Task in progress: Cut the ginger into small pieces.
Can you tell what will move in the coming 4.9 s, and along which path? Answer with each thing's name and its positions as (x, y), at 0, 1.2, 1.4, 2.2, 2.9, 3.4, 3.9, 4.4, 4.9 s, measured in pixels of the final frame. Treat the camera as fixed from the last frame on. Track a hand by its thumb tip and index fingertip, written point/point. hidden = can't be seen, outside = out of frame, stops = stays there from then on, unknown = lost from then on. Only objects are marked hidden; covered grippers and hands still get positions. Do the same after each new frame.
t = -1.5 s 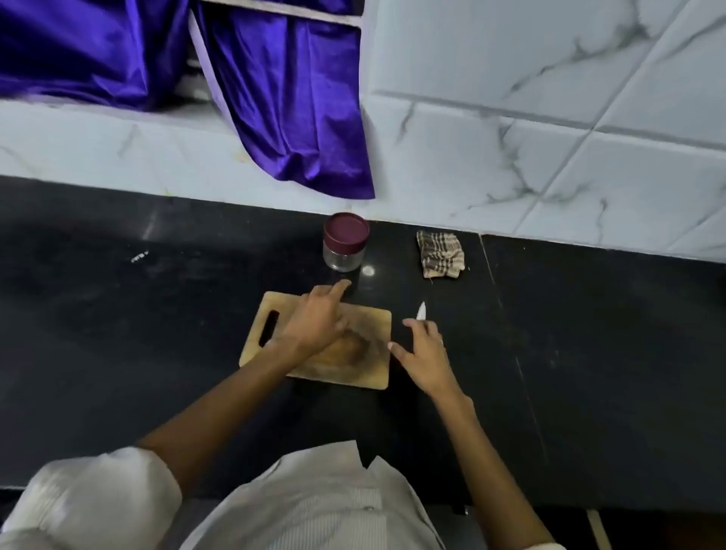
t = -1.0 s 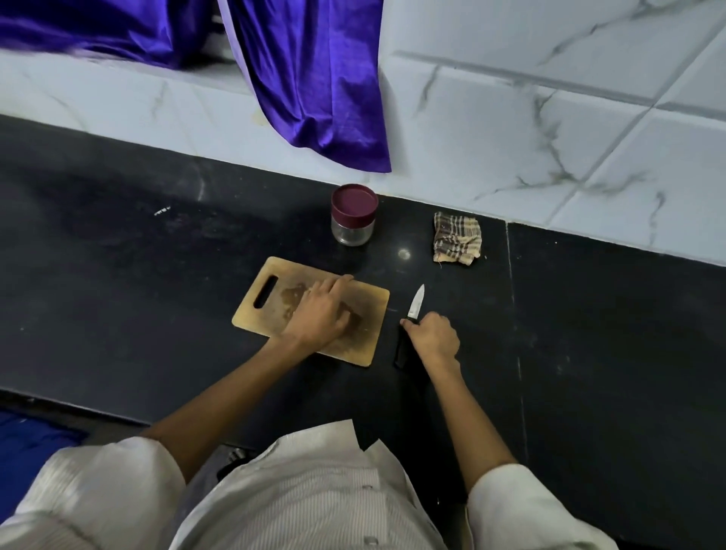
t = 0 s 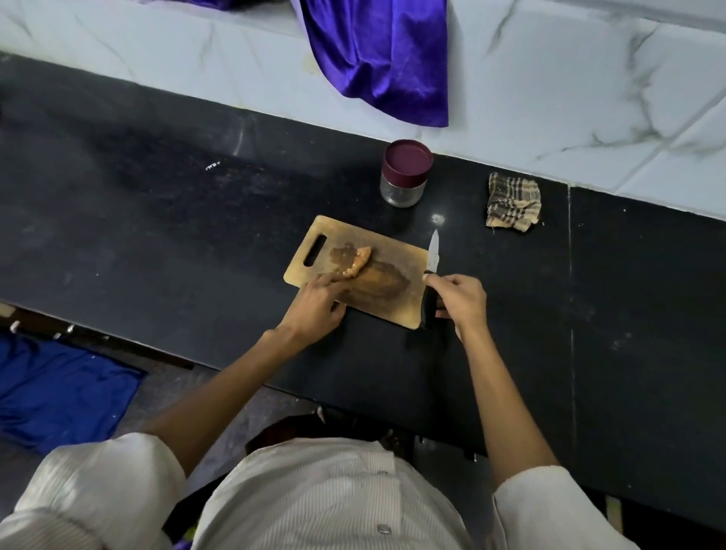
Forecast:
small knife with black handle: (430, 277) (395, 278) (393, 285) (383, 279) (383, 276) (380, 269) (381, 271) (389, 299) (388, 299)
left hand: (340, 303)/(349, 288) (365, 272)/(377, 259) stops
right hand: (426, 275)/(432, 289) (395, 286)/(393, 286) (393, 290)/(392, 291) (379, 283)/(383, 293) (382, 286)/(387, 288) (381, 276)/(384, 279) (383, 283)/(386, 281) (389, 310)/(392, 316) (384, 304)/(385, 315)

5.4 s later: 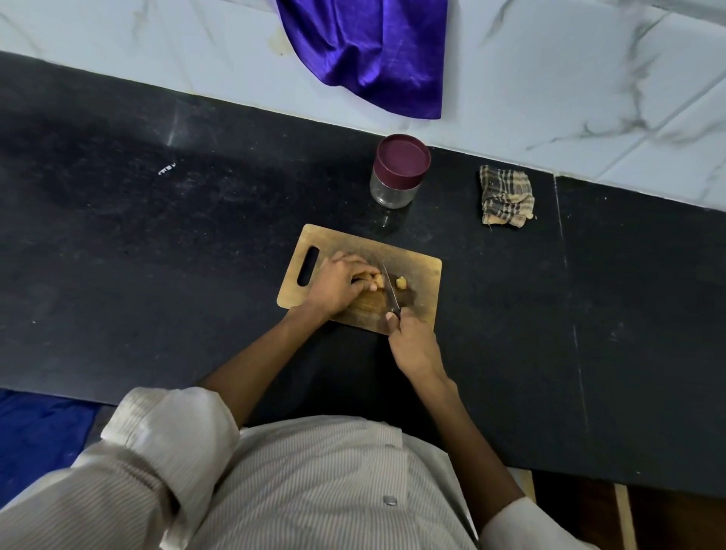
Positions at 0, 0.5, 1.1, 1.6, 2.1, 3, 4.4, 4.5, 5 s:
small knife with black handle: (396, 306) (396, 299) (391, 292) (387, 286) (396, 313) (402, 314) (393, 308) stops
right hand: (389, 310)/(390, 322) (394, 308)/(397, 311) (389, 301)/(394, 298) (390, 295)/(394, 289) (397, 321)/(399, 324) (396, 319)/(398, 326) (386, 311)/(387, 322) (385, 310)/(386, 320) (386, 310)/(390, 317)

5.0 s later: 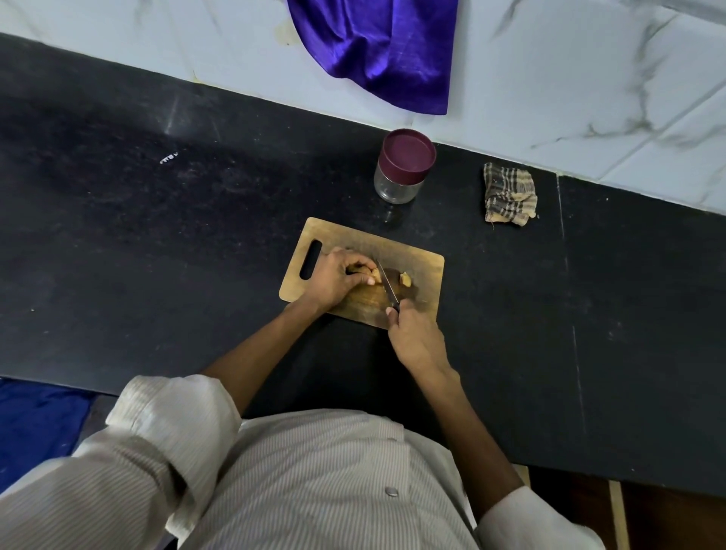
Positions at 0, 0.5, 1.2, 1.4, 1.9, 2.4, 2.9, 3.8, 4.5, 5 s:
small knife with black handle: (395, 301) (391, 305) (391, 293) (389, 288) (386, 289) (404, 313) (393, 301) (389, 290) (383, 279) (389, 295)
right hand: (388, 306)/(392, 312) (394, 319)/(395, 313) (387, 303)/(392, 304) (385, 301)/(389, 298) (386, 305)/(390, 297) (398, 321)/(401, 326) (387, 310)/(390, 315) (388, 303)/(392, 298) (385, 291)/(388, 281) (395, 308)/(394, 303)

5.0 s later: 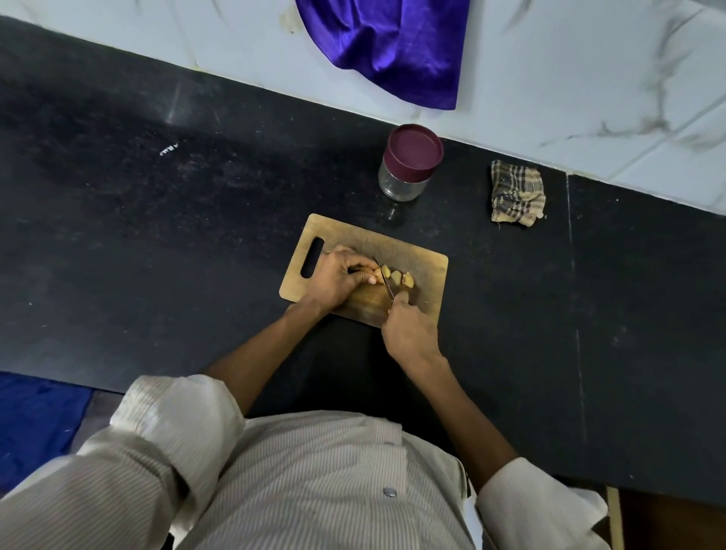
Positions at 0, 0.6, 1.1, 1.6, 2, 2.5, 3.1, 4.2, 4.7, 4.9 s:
small knife with black handle: (391, 296) (405, 315) (402, 305) (392, 300) (393, 298) (393, 294) (386, 281) (410, 303) (417, 297) (420, 296)
right hand: (397, 310)/(396, 304) (400, 324)/(402, 330) (394, 312)/(397, 318) (387, 309)/(392, 311) (389, 311)/(393, 310) (389, 306)/(395, 305) (386, 295)/(389, 287) (402, 305)/(405, 318) (410, 297)/(412, 312) (413, 296)/(413, 310)

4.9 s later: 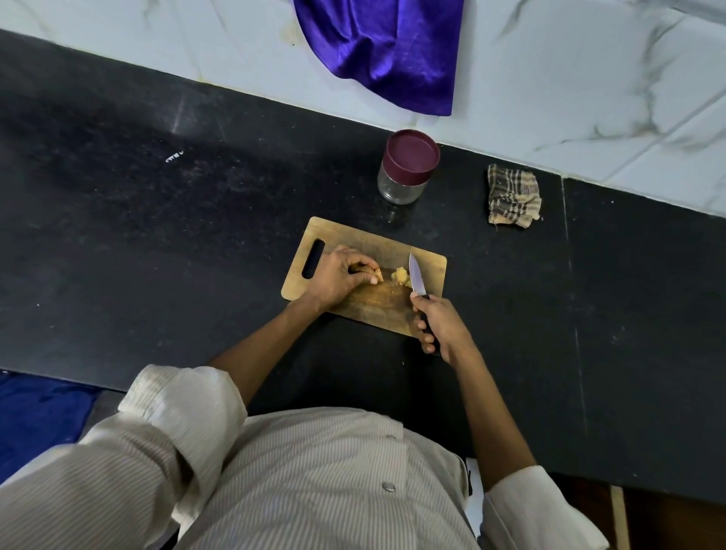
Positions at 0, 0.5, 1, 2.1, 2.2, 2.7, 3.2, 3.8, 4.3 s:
small knife with black handle: (420, 295) (397, 299) (394, 298) (391, 294) (390, 293) (389, 293) (386, 284) (394, 305) (400, 304)
right hand: (413, 294)/(413, 309) (388, 299)/(389, 307) (385, 301)/(390, 308) (386, 303)/(391, 304) (386, 303)/(392, 302) (387, 305)/(393, 300) (385, 298)/(389, 290) (390, 312)/(394, 314) (393, 309)/(397, 317)

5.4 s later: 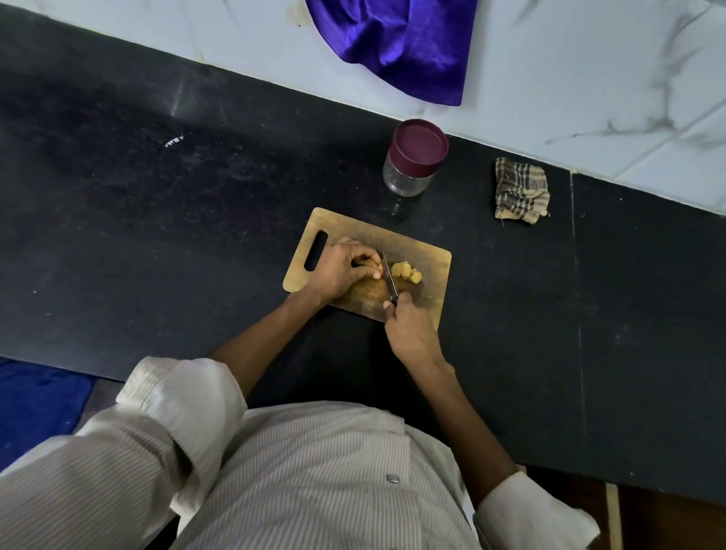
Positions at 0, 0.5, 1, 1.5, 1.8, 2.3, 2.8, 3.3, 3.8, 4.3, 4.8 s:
small knife with black handle: (395, 295) (395, 292) (391, 285) (388, 281) (395, 296) (396, 296) (398, 296) (413, 296) (410, 297) (393, 292) (393, 290)
right hand: (388, 300)/(392, 304) (388, 301)/(394, 301) (386, 295)/(392, 293) (385, 288)/(390, 289) (389, 301)/(394, 305) (390, 299)/(394, 305) (393, 300)/(395, 307) (406, 298)/(405, 303) (398, 295)/(397, 302) (387, 299)/(392, 304) (385, 299)/(392, 302)

